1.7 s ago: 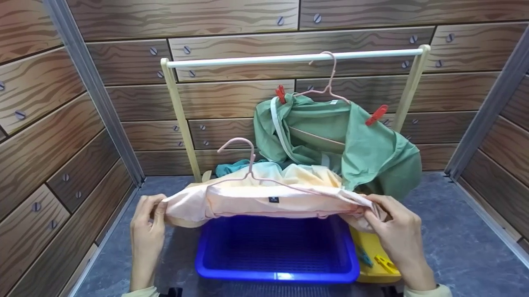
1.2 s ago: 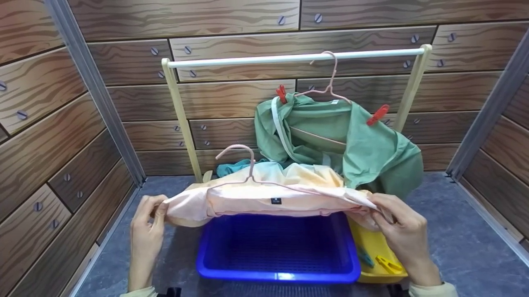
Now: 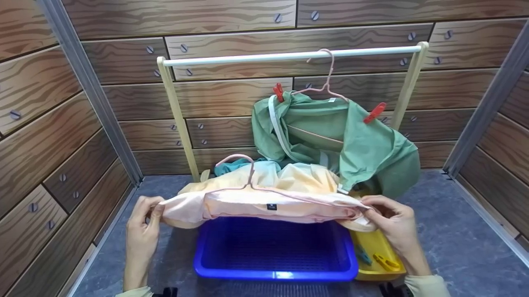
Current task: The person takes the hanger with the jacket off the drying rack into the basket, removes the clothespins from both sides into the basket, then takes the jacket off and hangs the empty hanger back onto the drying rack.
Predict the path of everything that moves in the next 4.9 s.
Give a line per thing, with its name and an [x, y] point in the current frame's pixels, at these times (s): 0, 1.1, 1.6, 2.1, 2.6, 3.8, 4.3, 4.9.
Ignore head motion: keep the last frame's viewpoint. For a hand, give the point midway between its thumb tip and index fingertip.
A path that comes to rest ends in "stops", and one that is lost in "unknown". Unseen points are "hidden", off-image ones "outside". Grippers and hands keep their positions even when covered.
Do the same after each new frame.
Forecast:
pink wire hanger: [256, 200] [252, 196] [249, 189] [246, 182] [249, 184] [263, 194] stops
left hand: [176, 207] [174, 205] [174, 203] [174, 202] [178, 203] [189, 202] stops
right hand: [369, 208] [361, 210] [343, 218] [326, 232] [318, 241] [355, 202] stops

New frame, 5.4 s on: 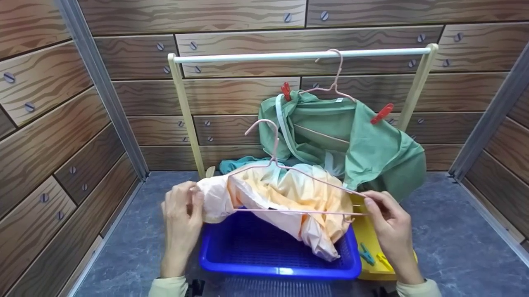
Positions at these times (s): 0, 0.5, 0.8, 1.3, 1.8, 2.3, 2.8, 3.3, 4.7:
pink wire hanger: [276, 188] [277, 187] [280, 188] [288, 189] [291, 188] [291, 189] [293, 189] [295, 188] [305, 180]
left hand: [210, 193] [229, 197] [220, 196] [219, 197] [215, 199] [207, 200] [199, 198] [209, 201] [203, 200]
right hand: [368, 200] [370, 200] [373, 200] [379, 200] [383, 201] [383, 201] [385, 201] [388, 201] [399, 198]

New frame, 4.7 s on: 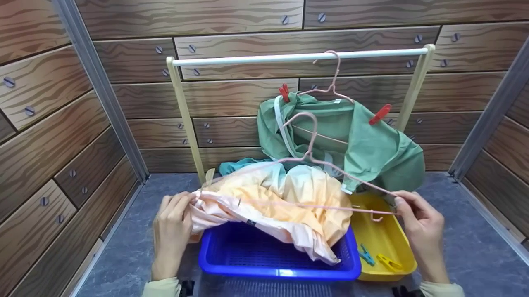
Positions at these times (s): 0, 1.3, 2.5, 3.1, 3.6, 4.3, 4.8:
pink wire hanger: [304, 181] [300, 181] [297, 182] [296, 183] [294, 185] [290, 185] [291, 173]
peach and teal gradient jacket: [274, 203] [271, 213] stops
left hand: [202, 202] [267, 236] [207, 181] [199, 149] [200, 143] stops
right hand: [398, 199] [393, 199] [389, 199] [387, 200] [385, 200] [383, 199] [384, 192]

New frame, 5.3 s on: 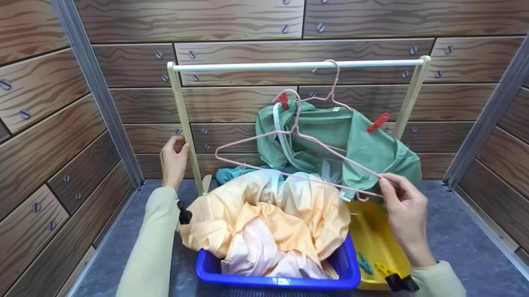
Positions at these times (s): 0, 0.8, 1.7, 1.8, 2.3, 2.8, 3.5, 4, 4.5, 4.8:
pink wire hanger: [293, 153] [272, 119] [263, 122] [261, 122] [261, 121] [254, 118] [252, 120] [249, 122] stops
left hand: [198, 146] [198, 146] [199, 146] [199, 146] [199, 146] [199, 146] [199, 149] [200, 157] [211, 182] [212, 202]
right hand: [385, 181] [355, 142] [335, 135] [334, 136] [334, 142] [329, 147] [327, 152] [332, 170] [335, 199] [339, 205]

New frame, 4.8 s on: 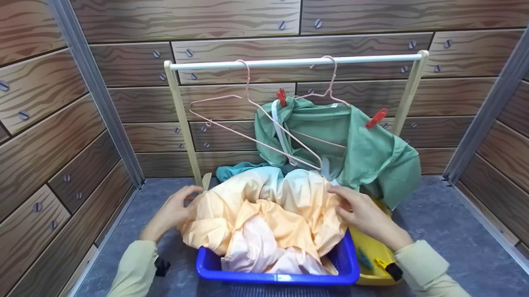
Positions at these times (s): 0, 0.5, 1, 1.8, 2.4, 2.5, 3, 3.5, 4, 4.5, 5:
left hand: [212, 200] [222, 209] [227, 203] [229, 202] [223, 199] [223, 198] [226, 192] [239, 189] [251, 203] [246, 236] [241, 247]
right hand: [338, 201] [337, 198] [334, 195] [332, 197] [335, 197] [335, 197] [336, 191] [331, 186] [321, 195] [321, 217] [324, 230]

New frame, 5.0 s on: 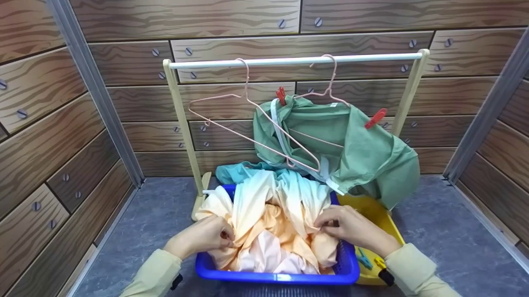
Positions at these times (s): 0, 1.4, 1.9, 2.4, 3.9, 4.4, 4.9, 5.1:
left hand: [240, 247] [223, 210] [250, 222] [238, 211] [230, 175] [252, 210] [247, 218] [244, 210]
right hand: [324, 230] [329, 202] [323, 201] [325, 202] [322, 194] stops

